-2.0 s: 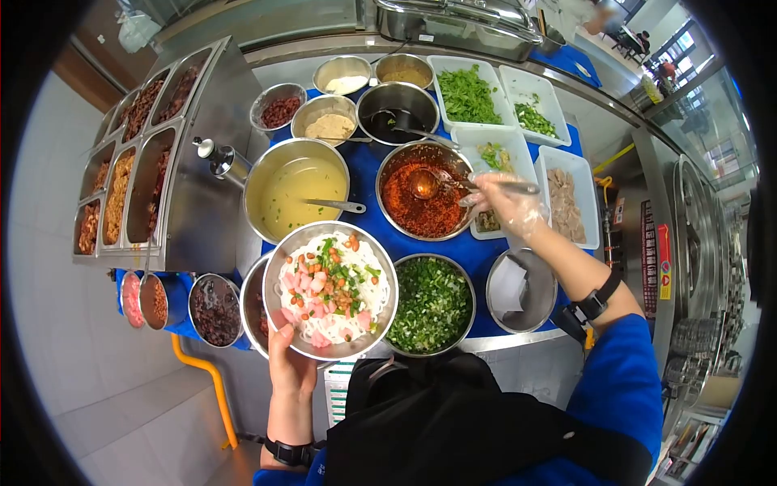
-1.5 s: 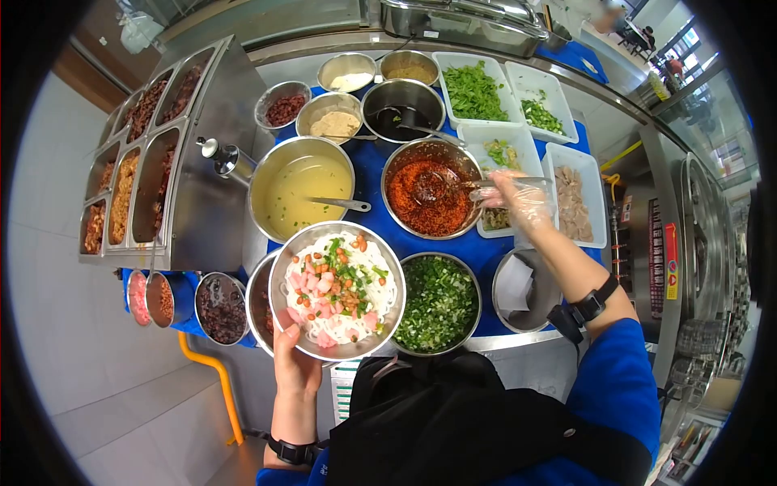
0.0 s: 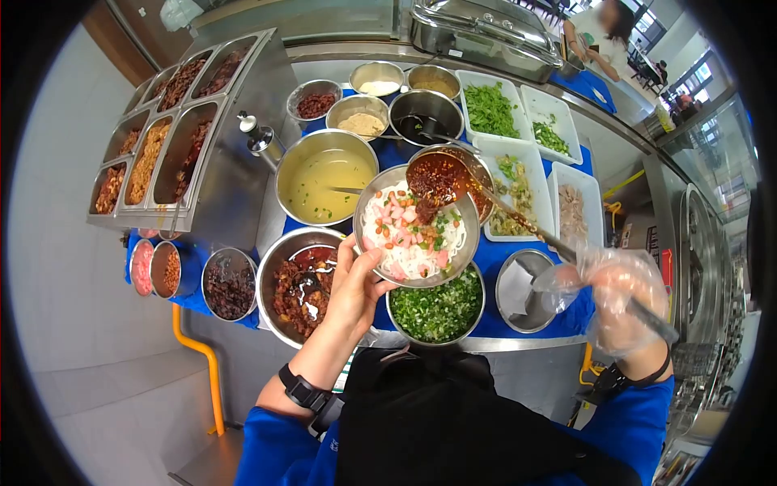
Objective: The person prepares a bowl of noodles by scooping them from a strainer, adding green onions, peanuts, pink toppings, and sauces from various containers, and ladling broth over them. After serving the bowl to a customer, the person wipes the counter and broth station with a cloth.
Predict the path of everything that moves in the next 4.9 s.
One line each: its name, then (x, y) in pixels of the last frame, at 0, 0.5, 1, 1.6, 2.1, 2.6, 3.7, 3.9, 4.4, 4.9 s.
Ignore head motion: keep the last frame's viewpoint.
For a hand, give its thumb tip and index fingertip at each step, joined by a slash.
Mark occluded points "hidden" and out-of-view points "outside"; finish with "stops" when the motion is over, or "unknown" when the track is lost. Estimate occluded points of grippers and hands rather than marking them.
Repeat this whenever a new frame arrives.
steel bowl of noodles: (416, 226) (409, 212) (392, 210) (338, 212) (318, 205) (308, 196) (318, 169) (320, 162) (315, 174) (318, 167)
chili sauce ladle: (516, 219) (500, 199) (512, 165) (480, 196) (471, 202) stops
small long-handled seasoning spoon: (386, 137) (386, 137) (386, 137) (386, 137) (376, 133) (368, 97) (370, 63) (378, 45) (394, 74) (392, 62)
left hand: (377, 249)/(369, 228) (370, 240)/(363, 215) (356, 239)/(352, 219) (306, 244)/(307, 223) (285, 234)/(292, 218) (278, 220)/(283, 210) (289, 191)/(288, 183) (290, 183)/(288, 176) (284, 196)/(283, 189) (288, 189)/(285, 182)
right hand: (597, 284)/(589, 282) (605, 205)/(588, 200) (618, 183)/(602, 174) (493, 194)/(488, 193) (406, 143)/(410, 135) (376, 92)/(379, 92) (433, 41)/(425, 45) (413, 30)/(411, 36) (395, 64)/(397, 73) (420, 47)/(418, 52)

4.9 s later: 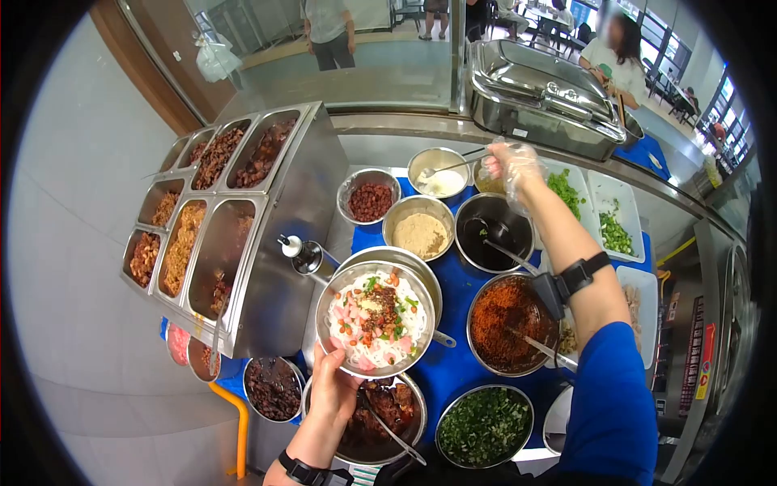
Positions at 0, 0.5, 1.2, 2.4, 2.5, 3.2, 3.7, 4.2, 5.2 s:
steel bowl of noodles: (375, 318) (394, 309) (391, 327) (374, 393) (380, 402) outside hidden (708, 415) (728, 333)
small long-handled seasoning spoon: (459, 164) (472, 195) (522, 180) hidden hidden hidden hidden hidden hidden
left hand: (342, 351)/(337, 328) (357, 341)/(355, 318) (356, 363)/(354, 334) (324, 423)/(336, 381) (326, 430)/(339, 387) outside/(520, 482) unknown
right hand: (491, 147)/(489, 151) (555, 171)/(540, 174) (539, 167)/(535, 171) (468, 236)/(460, 235) (460, 257)/(449, 263) (655, 485)/(645, 465) unknown

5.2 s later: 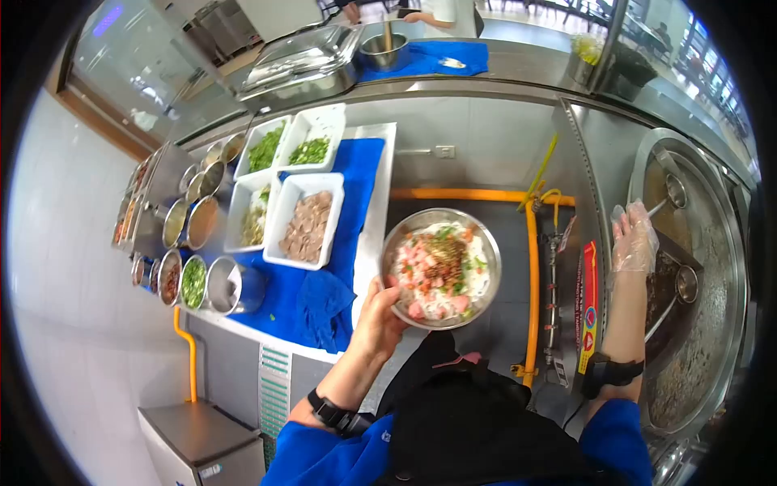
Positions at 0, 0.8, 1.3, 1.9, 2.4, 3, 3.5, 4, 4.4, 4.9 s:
steel bowl of noodles: (441, 269) (516, 140) (573, 89) (591, 70) (618, 100) (644, 139) (652, 142) (633, 109) (617, 95) (612, 88)
large steel broth ladle: (659, 205) (659, 205) (659, 205) (669, 194) (667, 242) (675, 258) (684, 256) (660, 211) (654, 193) (655, 194)
left hand: (395, 288)/(398, 274) (485, 142)/(482, 139) (551, 75)/(550, 78) (571, 51)/(579, 61) (601, 80)/(604, 88) (628, 117)/(627, 121) (638, 121)/(634, 126) (617, 92)/(613, 101) (599, 82)/(595, 87) (593, 74)/(593, 83)
right hand: (635, 205)/(635, 201) (652, 245)/(645, 246) (665, 193)/(652, 189) (658, 152)/(650, 150) (654, 244)/(646, 253) (667, 274)/(664, 285) (680, 279)/(674, 282) (664, 281)/(663, 281) (665, 268)/(667, 264) (662, 264)/(666, 259)

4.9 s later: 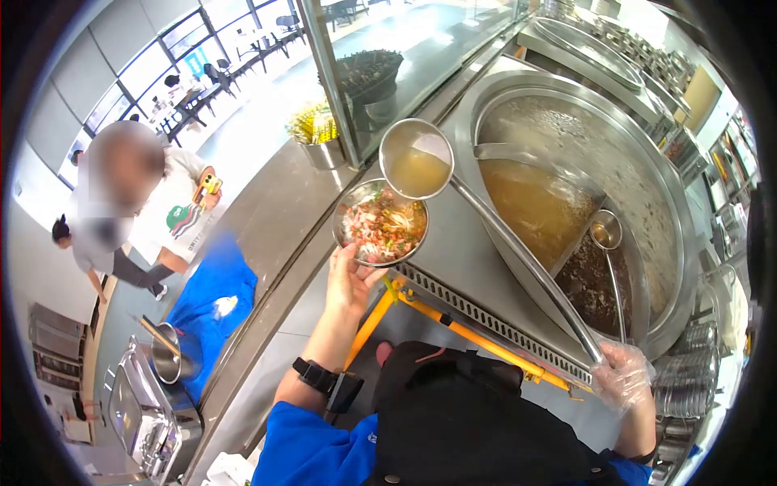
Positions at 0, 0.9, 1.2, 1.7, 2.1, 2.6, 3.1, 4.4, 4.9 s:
steel bowl of noodles: (381, 224) (392, 216) (388, 220) (335, 266) (284, 274) (239, 263) (231, 266) (216, 283) (216, 283)
large steel broth ladle: (510, 241) (517, 253) (550, 243) (553, 249) (541, 242) (509, 206) (509, 206) hidden hidden
left hand: (352, 246)/(358, 241) (361, 238)/(368, 234) (358, 241)/(363, 240) (312, 293)/(313, 288) (268, 302)/(277, 293) (227, 288)/(232, 281) (223, 289)/(226, 286) (233, 325)/(242, 323) (268, 430)/(277, 429)
right hand: (595, 374)/(594, 354) (598, 375)/(589, 368) (586, 365)/(580, 354) (570, 337)/(566, 332) (550, 322)/(551, 322) (475, 263)/(478, 250) (415, 275)/(417, 261) (257, 276)/(263, 272) (263, 346)/(259, 344)

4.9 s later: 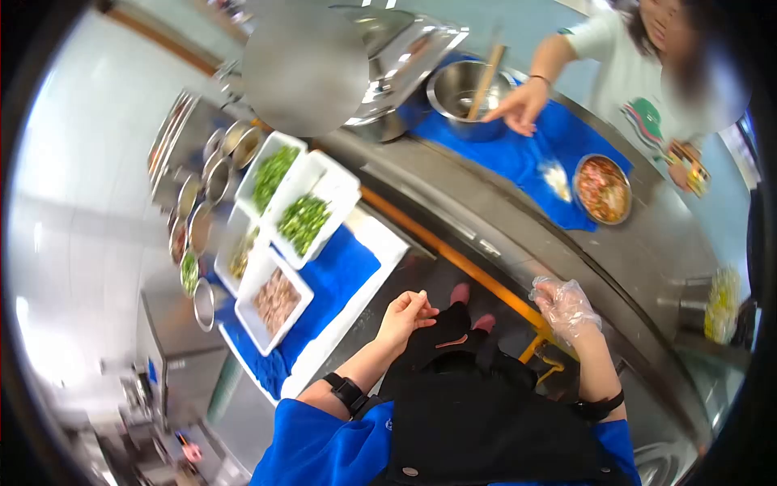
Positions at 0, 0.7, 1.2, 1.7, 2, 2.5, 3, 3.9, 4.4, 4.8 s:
handful of pickled vegetables: hidden hidden (227, 269) (228, 269) (243, 256) (225, 249) (404, 214) (596, 162) hidden hidden
left hand: (422, 292)/(426, 304) (284, 366)/(292, 368) (279, 395)/(283, 395) (270, 385)/(275, 385) (269, 380)/(273, 380) (263, 364)/(268, 365) (305, 325)/(309, 326) (385, 291)/(387, 294) (387, 282)/(389, 283) (358, 324)/(358, 321)
right hand: (542, 301)/(540, 286) (247, 280)/(241, 266) (227, 268)/(222, 265) (226, 269)/(226, 266) (239, 262)/(237, 253) (215, 254)/(225, 238) (400, 220)/(402, 206) (601, 163)/(594, 143) (605, 144)/(603, 145) (496, 228)/(490, 225)

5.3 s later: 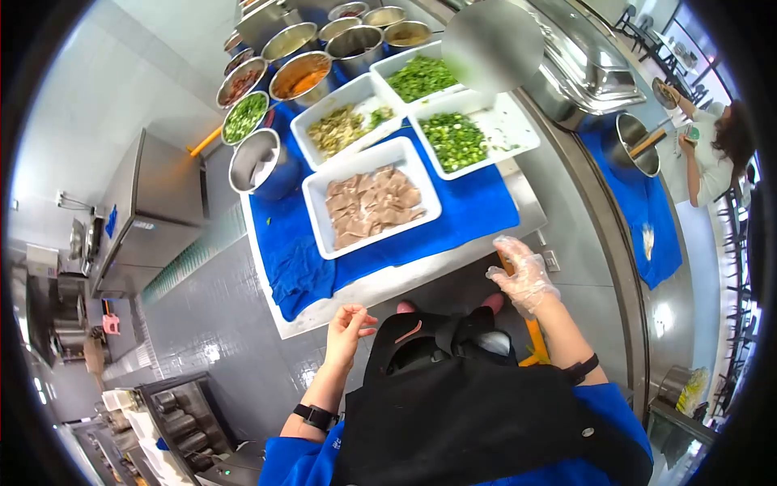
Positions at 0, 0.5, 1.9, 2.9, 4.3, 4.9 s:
left hand: (363, 311)/(363, 311) (316, 324)/(316, 321) (294, 362)/(296, 363) (248, 376)/(248, 375) (181, 416)/(184, 416) (197, 464)/(198, 464)
right hand: (495, 274)/(500, 244) (395, 274)/(390, 260) (345, 115)/(342, 112) (266, 223)/(260, 215) (197, 277)/(198, 273) (162, 406)/(163, 402)

